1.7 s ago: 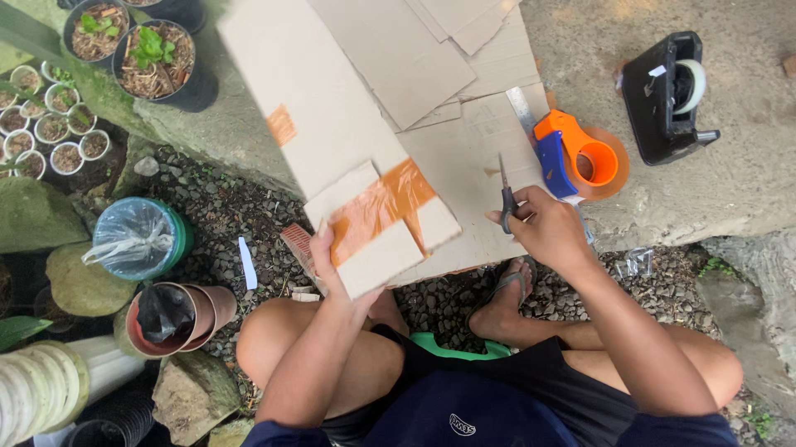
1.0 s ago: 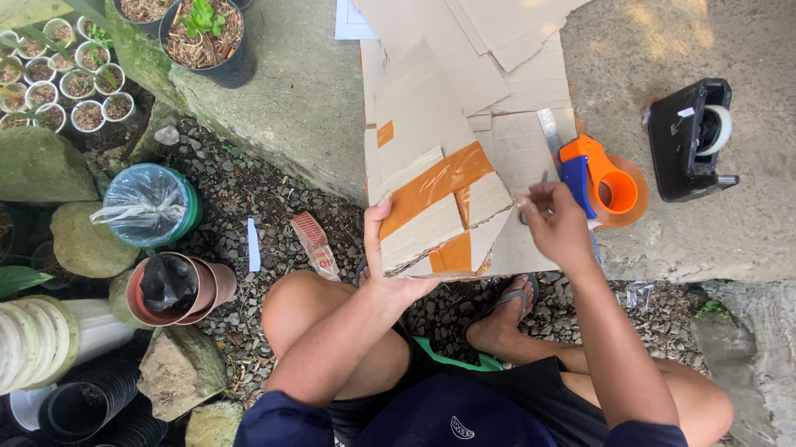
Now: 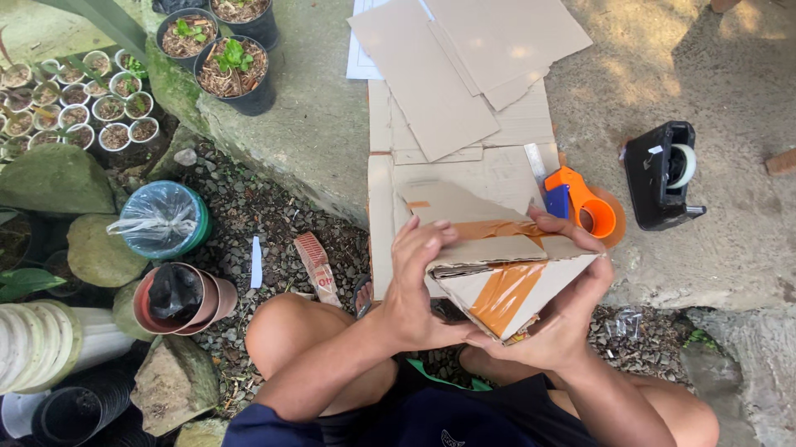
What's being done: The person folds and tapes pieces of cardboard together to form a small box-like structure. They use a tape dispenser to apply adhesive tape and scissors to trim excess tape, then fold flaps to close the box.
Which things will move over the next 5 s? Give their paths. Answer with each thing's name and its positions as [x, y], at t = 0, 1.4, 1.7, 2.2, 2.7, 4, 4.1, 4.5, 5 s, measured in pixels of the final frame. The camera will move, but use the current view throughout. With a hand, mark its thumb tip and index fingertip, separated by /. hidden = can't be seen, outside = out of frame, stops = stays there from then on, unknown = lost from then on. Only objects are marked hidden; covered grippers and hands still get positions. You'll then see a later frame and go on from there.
triangular cardboard box with orange tape: [495, 261] [466, 268] [476, 265] [496, 268] [490, 256] [494, 316] [486, 309] [494, 276] [515, 297]
left hand: [492, 337]/[435, 242] [486, 351]/[430, 273] [482, 334]/[419, 252] [477, 328]/[439, 228] [479, 298]/[455, 216] [438, 346]/[494, 229] [442, 344]/[481, 235] [487, 320]/[444, 237] [506, 358]/[494, 266]
right hand: [469, 336]/[574, 235] [467, 394]/[514, 271] [504, 348]/[530, 225] [525, 322]/[538, 215] [580, 327]/[547, 157] [558, 355]/[505, 256] [547, 336]/[523, 245] [544, 348]/[556, 250] [540, 339]/[562, 274]

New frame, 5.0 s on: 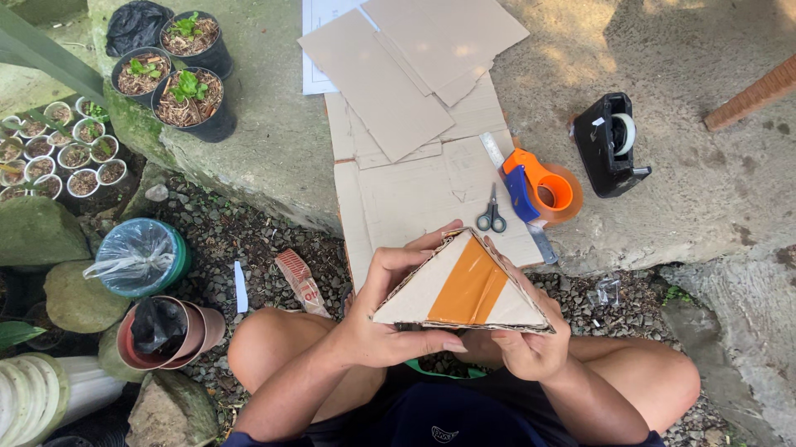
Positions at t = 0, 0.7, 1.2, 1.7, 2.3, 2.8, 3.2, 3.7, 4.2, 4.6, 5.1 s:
triangular cardboard box with orange tape: [463, 288] [436, 243] [378, 202] [387, 210] [395, 211] [414, 222] [412, 230] [416, 248] [413, 259] [415, 260] [421, 263]
gray-handled scissors: [491, 211] [491, 211] [491, 211] [491, 211] [491, 211] [493, 209] [554, 202] [552, 240] [541, 253] [532, 253] [544, 270]
left hand: [458, 347]/[432, 260] [436, 291]/[392, 196] [396, 234]/[356, 161] [394, 243]/[372, 174] [393, 231]/[378, 173] [410, 252]/[401, 186] [414, 270]/[393, 189] [416, 276]/[394, 207] [415, 291]/[394, 219] [414, 293]/[398, 221] [417, 284]/[405, 220]
right hand: [494, 325]/[507, 261] [500, 335]/[507, 264] [532, 392]/[533, 334] [524, 351]/[524, 315] [525, 242]/[529, 232] [494, 231]/[507, 221] [538, 254]/[539, 226] [543, 338]/[531, 274] [555, 341]/[542, 291] [542, 349]/[539, 296] [545, 363]/[544, 312]

